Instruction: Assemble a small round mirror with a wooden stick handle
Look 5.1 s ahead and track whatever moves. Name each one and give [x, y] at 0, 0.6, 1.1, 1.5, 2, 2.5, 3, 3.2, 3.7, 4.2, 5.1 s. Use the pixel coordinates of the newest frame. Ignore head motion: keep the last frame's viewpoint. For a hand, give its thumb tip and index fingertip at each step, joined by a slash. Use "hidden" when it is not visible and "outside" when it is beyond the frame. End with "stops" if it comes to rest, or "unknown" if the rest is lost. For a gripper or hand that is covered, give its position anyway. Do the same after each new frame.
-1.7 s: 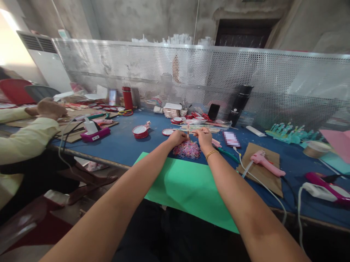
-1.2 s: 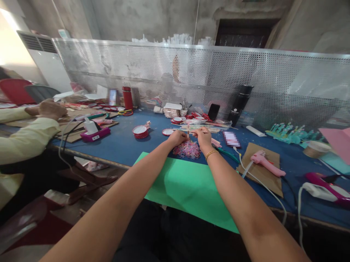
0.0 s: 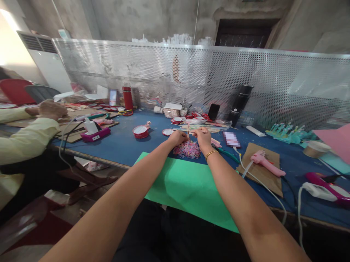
right hand: [195, 130]/[196, 133] [196, 130]/[197, 132] [195, 130]/[197, 132] [195, 130]/[197, 132] [195, 130]/[197, 132] [195, 130]/[196, 133] [195, 130]/[196, 132] [195, 130]/[196, 132] [195, 130]/[196, 132] [196, 130]/[197, 132] [203, 123]/[201, 126]

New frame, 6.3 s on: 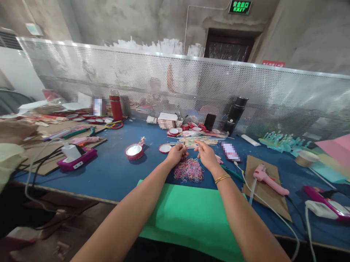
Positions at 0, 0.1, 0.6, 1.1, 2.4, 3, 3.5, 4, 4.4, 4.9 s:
wooden craft stick: [184, 145] [184, 145] [178, 138] hidden [188, 144] [183, 143] [183, 143] [181, 143] [184, 144] [186, 141]
slim pink craft knife: [199, 146] [199, 145] [206, 140] [216, 140] [222, 143] [206, 146] [196, 147] [219, 145] [221, 144] [197, 144]
right hand: [199, 148]/[194, 141] [198, 148]/[194, 140] [205, 144]/[204, 142] [215, 143]/[216, 148] [219, 143]/[219, 148] [204, 148]/[205, 152] [189, 153]/[190, 153] [218, 148]/[216, 151] [219, 147]/[217, 150] [194, 144]/[193, 150]

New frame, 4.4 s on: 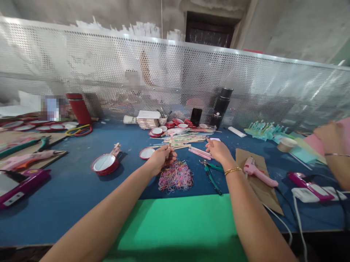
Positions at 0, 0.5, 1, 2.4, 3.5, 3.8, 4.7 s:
wooden craft stick: [169, 148] [171, 144] [166, 141] [171, 146] [158, 142] [160, 143] [162, 140]
slim pink craft knife: [209, 142] [184, 147] [179, 150] [204, 146] [182, 148] [177, 154] [179, 148]
left hand: [171, 149]/[173, 150] [172, 149]/[173, 149] [168, 146]/[170, 145] [175, 148]/[174, 152] [168, 140]/[162, 149] [169, 140]/[164, 150] [170, 141]/[172, 143]
right hand: [208, 145]/[206, 148] [180, 147]/[180, 153] [172, 155]/[173, 155] [202, 147]/[201, 149] [180, 152]/[178, 155] [177, 155]/[175, 159] [179, 150]/[176, 155]

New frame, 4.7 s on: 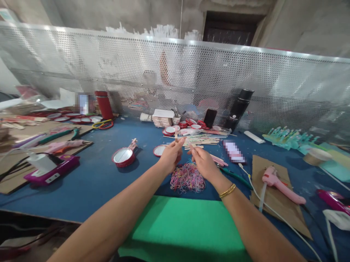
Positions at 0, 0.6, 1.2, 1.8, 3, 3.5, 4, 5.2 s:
wooden craft stick: [176, 138] [177, 138] [179, 141] [188, 143] [189, 149] [191, 153] [187, 153] [186, 156]
pink hot glue gun: [279, 185] [279, 185] [279, 185] [279, 185] [279, 185] [282, 178] [286, 171] [206, 173]
slim pink craft knife: [192, 148] [192, 148] [212, 151] hidden hidden [214, 155] stops
left hand: [184, 139]/[185, 142] [188, 142]/[184, 147] [184, 144]/[183, 146] [192, 147]/[194, 146] [187, 143]/[187, 142] [188, 147]/[189, 146] [187, 147]/[187, 147] [186, 154]/[186, 152]
right hand: [193, 150]/[189, 154] [193, 150]/[189, 157] [214, 151]/[216, 159] [189, 152]/[188, 156] [204, 148]/[199, 150] unknown

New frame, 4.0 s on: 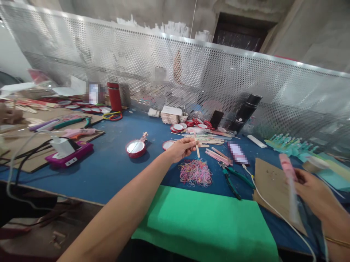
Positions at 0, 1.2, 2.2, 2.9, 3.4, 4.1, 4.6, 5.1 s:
pink hot glue gun: [289, 172] [218, 167] stops
right hand: [282, 173]/[285, 170] [220, 173]/[211, 171] [222, 173]/[213, 172] stops

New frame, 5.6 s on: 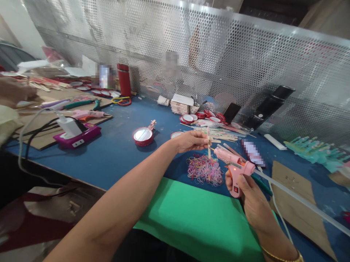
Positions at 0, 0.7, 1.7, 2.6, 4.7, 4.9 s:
pink hot glue gun: [237, 167] [238, 167] [235, 167] [235, 168] [313, 204] [313, 204]
right hand: [239, 174]/[228, 173] [240, 175]/[229, 174] [239, 175]/[228, 174] [237, 176]/[228, 175] [295, 174]/[291, 168] [240, 147]/[242, 148]

